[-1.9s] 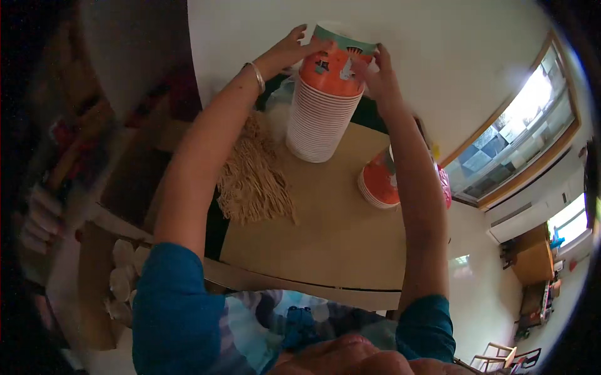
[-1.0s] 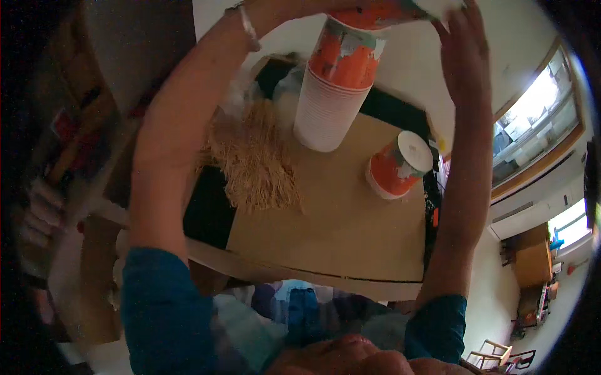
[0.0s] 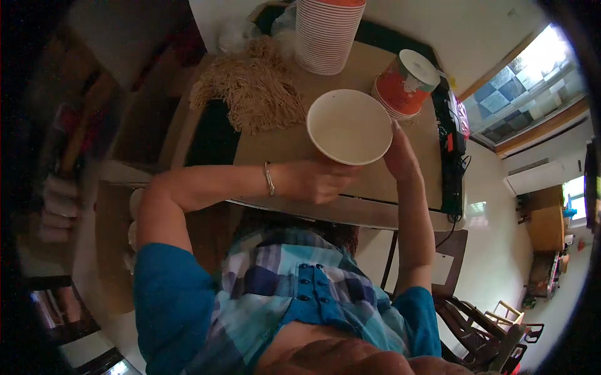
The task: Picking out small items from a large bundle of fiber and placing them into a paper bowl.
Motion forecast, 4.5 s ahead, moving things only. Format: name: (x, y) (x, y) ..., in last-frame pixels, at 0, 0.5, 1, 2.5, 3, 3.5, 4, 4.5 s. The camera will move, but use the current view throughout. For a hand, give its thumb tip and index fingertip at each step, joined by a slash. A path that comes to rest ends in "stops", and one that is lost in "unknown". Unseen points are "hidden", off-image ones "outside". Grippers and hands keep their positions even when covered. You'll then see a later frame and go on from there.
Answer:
orange and green paper bowl: (349, 129) (335, 114) (344, 124) (344, 126) (344, 126) (344, 126) (345, 128) (359, 145)
single tan twine strand: hidden hidden hidden hidden (313, 179) (360, 190) (384, 151) (364, 138)
left hand: (323, 190)/(329, 188) (298, 167)/(300, 163) (246, 117)/(248, 110) (263, 164)/(263, 157) (291, 179)/(291, 173) (341, 204)/(342, 198) (316, 108)/(313, 102) (348, 108)/(350, 109)
right hand: (395, 121)/(378, 112) (370, 147)/(368, 125) (350, 166)/(350, 161) (278, 175)/(270, 158) (338, 188)/(329, 196) (407, 170)/(394, 181) (389, 160)/(389, 136) (376, 148)/(373, 122)

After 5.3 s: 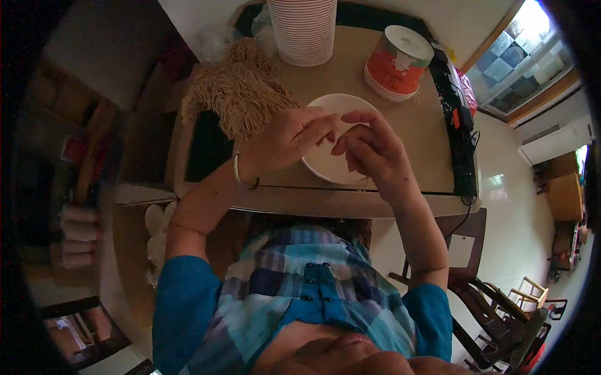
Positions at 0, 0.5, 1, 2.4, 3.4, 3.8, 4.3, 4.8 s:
orange and green paper bowl: (340, 141) (340, 141) (340, 141) (340, 141) (359, 142) stops
single tan twine strand: (338, 132) (330, 135) (327, 137) (355, 153) (347, 158) stops
left hand: (332, 123)/(329, 137) (327, 129)/(321, 137) (318, 137)/(314, 138) (319, 132)/(312, 135) (318, 135)/(314, 124) (319, 135)/(319, 118) (313, 128)/(320, 120) (315, 127)/(320, 122)
right hand: (352, 140)/(347, 121) (340, 140)/(342, 133) (333, 139)/(335, 135) (339, 129)/(337, 133) (332, 130)/(331, 134) (331, 130)/(331, 134) (329, 129)/(328, 134) (328, 127)/(326, 131)

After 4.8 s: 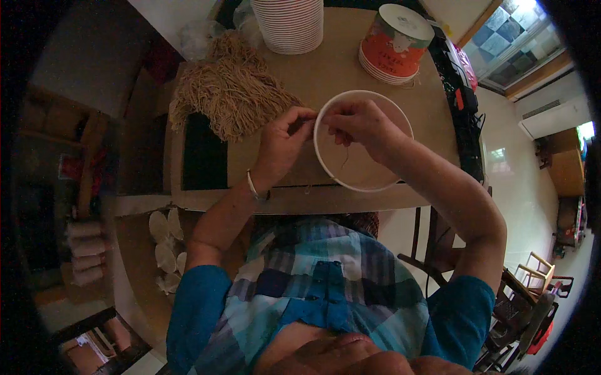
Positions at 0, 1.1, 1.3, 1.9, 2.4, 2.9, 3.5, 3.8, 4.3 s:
single tan twine strand: (347, 152) (329, 136) (322, 136) (321, 126) (326, 126) (347, 179) (328, 139) (320, 124) (333, 134)
left hand: (312, 122)/(317, 116) (299, 106)/(302, 106) (306, 111)/(307, 108) (313, 131)/(312, 123) (315, 130)/(313, 124) (319, 121)/(319, 117) (335, 117)/(334, 110) (335, 117)/(333, 109) (327, 116)/(329, 109)
right hand: (327, 120)/(324, 125) (332, 125)/(325, 131) (330, 124)/(324, 130) (331, 121)/(325, 123) (336, 123)/(339, 127) (315, 133)/(315, 130) (333, 144)/(327, 129) (335, 144)/(330, 130) (337, 132)/(340, 139)

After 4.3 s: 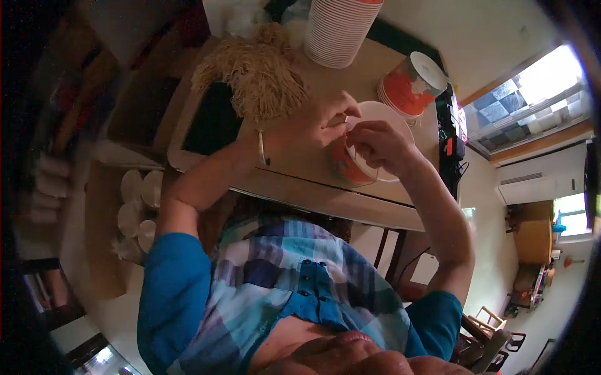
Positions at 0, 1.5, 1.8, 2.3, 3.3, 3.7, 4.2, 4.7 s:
single tan twine strand: (349, 139) (337, 137) (343, 139) (339, 141) (337, 130) (342, 131) stops
left hand: (352, 122)/(355, 117) (319, 128)/(316, 139) (341, 135)/(330, 146) (335, 134)/(328, 139) (330, 134)/(331, 129) (329, 132)/(329, 129) (327, 134)/(329, 128) (327, 140)/(326, 135)
right hand: (350, 139)/(351, 147) (349, 133)/(346, 141) (347, 135)/(344, 144) (343, 133)/(340, 140) (343, 134)/(342, 131) (345, 137)/(347, 130) (342, 133)/(342, 129) (349, 133)/(346, 135)

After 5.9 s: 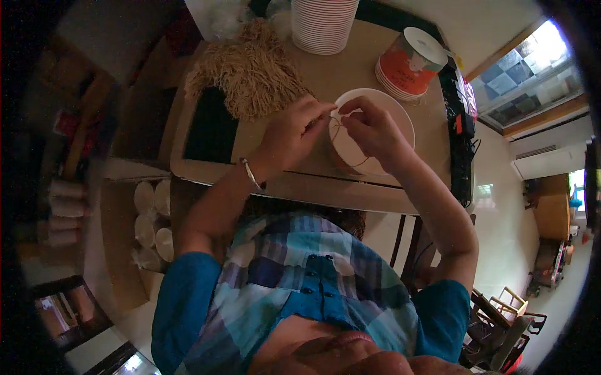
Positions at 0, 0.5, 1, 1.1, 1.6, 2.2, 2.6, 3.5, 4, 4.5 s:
single tan twine strand: (337, 125) (339, 126) (344, 122) (346, 123) (345, 122) (329, 128) (325, 123) (322, 110) (319, 102) (342, 132)
left hand: (324, 121)/(333, 108) (327, 113)/(327, 111) (310, 108)/(317, 112) (309, 109)/(316, 111) (312, 107)/(316, 100) (297, 118)/(300, 117) (299, 110)/(302, 110) (323, 99)/(323, 96) (326, 95)/(334, 91) (317, 107)/(318, 102)
right hand: (344, 120)/(342, 119) (345, 123)/(343, 115) (345, 129)/(342, 120) (345, 129)/(343, 121) (346, 127)/(343, 119) (343, 131)/(340, 130) (343, 131)/(346, 135) (346, 126)/(329, 106) (341, 122)/(333, 108) (344, 110)/(345, 117)

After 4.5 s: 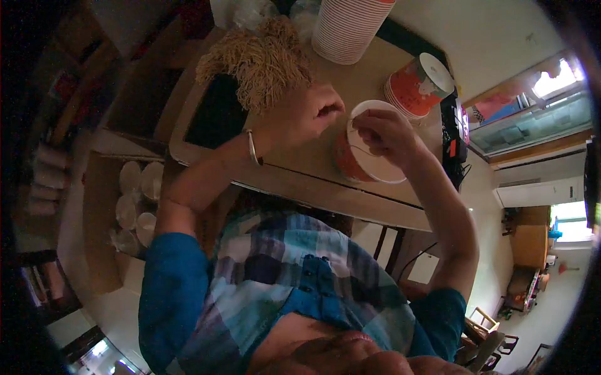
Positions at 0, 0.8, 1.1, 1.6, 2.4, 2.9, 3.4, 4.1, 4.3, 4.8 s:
single tan twine strand: (353, 141) (356, 138) (356, 133) (352, 132) (350, 129) (344, 128) (348, 129) (350, 129) (347, 128) (351, 131)
left hand: (336, 114)/(338, 109) (348, 130)/(353, 127) (352, 133)/(352, 127) (349, 139)/(351, 130) (341, 129)/(346, 136) (330, 121)/(336, 129) (344, 137)/(341, 129) (338, 133)/(343, 129) (335, 130)/(344, 125) (342, 129)/(345, 125)
right hand: (359, 121)/(358, 128) (370, 126)/(361, 126) (370, 125)/(359, 126) (367, 125)/(355, 125) (366, 128)/(355, 130) (361, 127)/(351, 131) (361, 127)/(351, 130) (362, 129)/(354, 133) (359, 132)/(352, 135) (357, 130)/(355, 130)

